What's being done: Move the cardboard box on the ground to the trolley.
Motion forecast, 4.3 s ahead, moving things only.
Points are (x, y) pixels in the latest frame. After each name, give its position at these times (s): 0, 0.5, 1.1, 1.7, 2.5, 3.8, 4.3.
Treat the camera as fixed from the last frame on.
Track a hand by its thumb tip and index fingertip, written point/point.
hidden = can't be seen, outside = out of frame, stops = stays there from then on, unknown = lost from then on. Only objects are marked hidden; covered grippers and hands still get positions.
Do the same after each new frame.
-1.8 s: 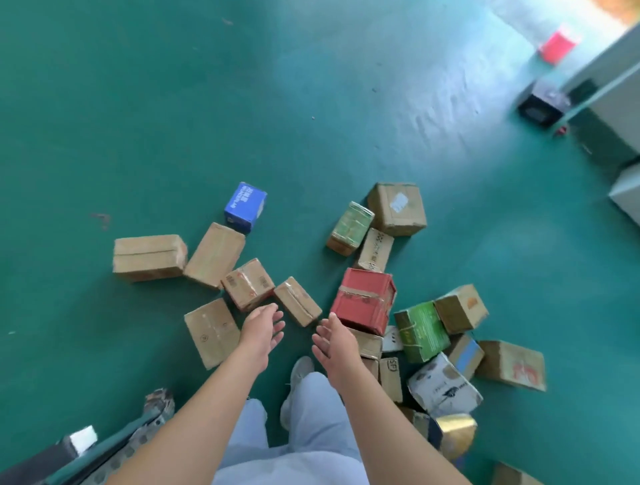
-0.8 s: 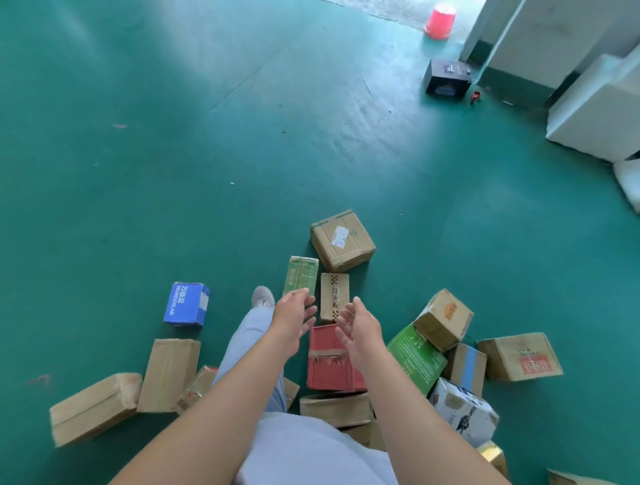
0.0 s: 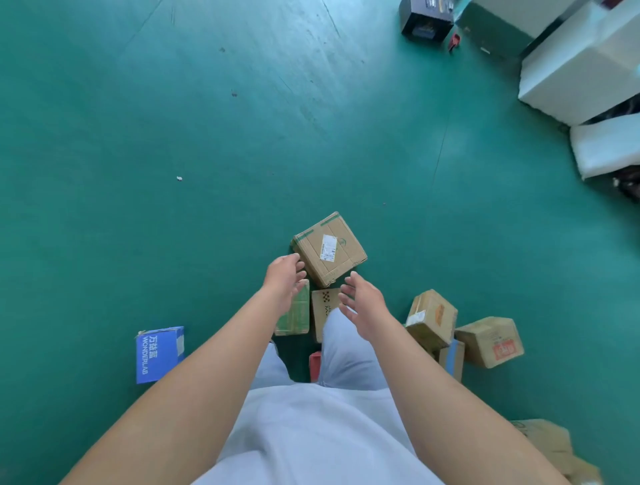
brown box with green stripe and white label: (330, 248) (330, 248) (330, 248) (327, 245) (303, 242) outside outside
left hand: (297, 258)/(300, 258) (276, 234)/(280, 236) (316, 253)/(316, 254) (325, 267)/(321, 275) (284, 266)/(273, 284) outside outside
right hand: (350, 275)/(341, 283) (327, 235)/(325, 245) (351, 236)/(350, 240) (347, 241)/(360, 246) (326, 212)/(329, 210) outside outside

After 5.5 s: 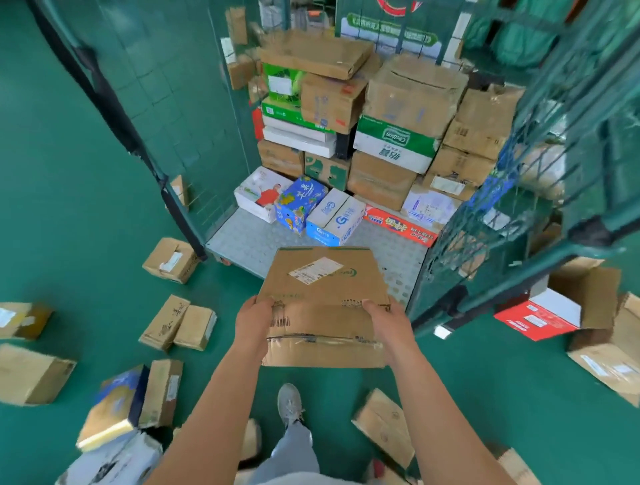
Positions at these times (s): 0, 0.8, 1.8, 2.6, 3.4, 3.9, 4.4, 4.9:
brown box with green stripe and white label: (323, 305) (343, 252) (384, 232) (376, 233) (376, 233) (376, 233) (380, 225) (374, 205)
left hand: (275, 301)/(276, 301) (303, 233)/(308, 233) (355, 229)/(355, 227) (349, 240)/(341, 235) (356, 206)/(355, 209) (357, 244)/(356, 246) (359, 241)/(358, 244) (329, 232)/(331, 234)
right hand: (370, 298)/(388, 294) (379, 247)/(388, 251) (397, 259)/(400, 257) (382, 254)/(393, 260) (375, 222)/(373, 225) (384, 257)/(386, 267) (384, 253)/(394, 262) (350, 237)/(349, 241)

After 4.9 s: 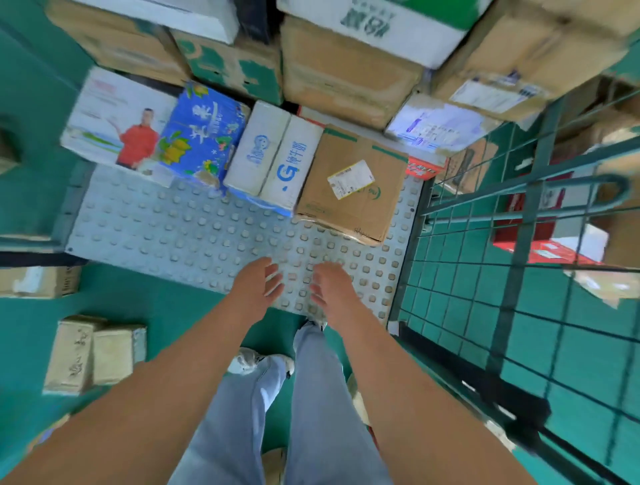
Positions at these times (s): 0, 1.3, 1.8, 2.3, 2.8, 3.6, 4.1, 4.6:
left hand: (272, 262)/(277, 263) outside outside outside outside outside outside outside
right hand: (314, 269)/(314, 267) outside outside outside outside outside outside outside

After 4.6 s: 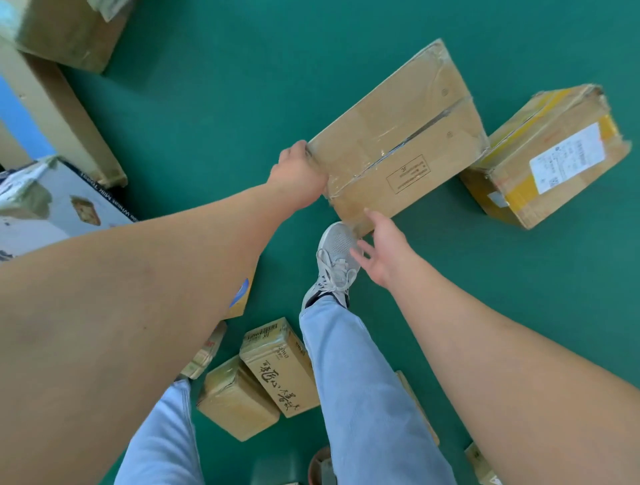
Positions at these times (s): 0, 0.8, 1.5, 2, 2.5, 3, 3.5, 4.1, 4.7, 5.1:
brown SF cardboard box: (397, 138) outside hidden hidden hidden outside outside outside outside outside

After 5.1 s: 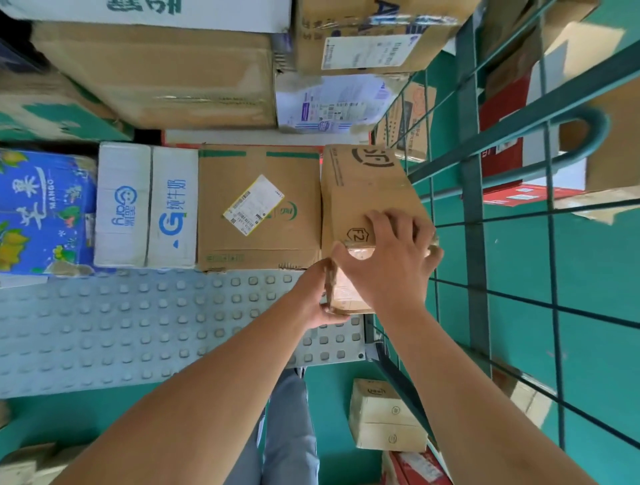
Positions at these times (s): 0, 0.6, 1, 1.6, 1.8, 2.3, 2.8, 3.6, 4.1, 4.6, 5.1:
brown SF cardboard box: (372, 220) (352, 214) (349, 205) (351, 217) stops
red and brown taped box: (415, 468) (415, 468) (415, 468) (415, 468) (415, 468) (415, 468) (415, 468) (415, 468) (415, 468) (415, 468) outside
left hand: (339, 262)/(342, 272) (330, 268)/(325, 253) (325, 259)/(318, 242) (325, 440)/(333, 418) outside outside outside outside outside outside outside
right hand: (340, 246)/(368, 216) (336, 279)/(341, 247) (339, 271)/(341, 235) outside/(348, 477) outside outside outside outside outside outside outside

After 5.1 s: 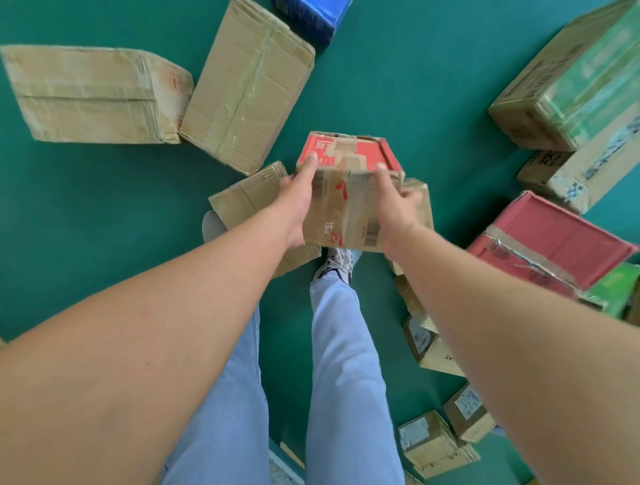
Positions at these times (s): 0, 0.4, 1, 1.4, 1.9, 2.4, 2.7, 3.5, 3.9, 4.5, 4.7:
red and brown taped box: (348, 190) (365, 216) hidden hidden outside outside outside outside outside outside outside
left hand: (321, 147)/(317, 180) (281, 147)/(302, 215) unknown
right hand: (378, 161)/(390, 189) (558, 206)/(450, 220) unknown

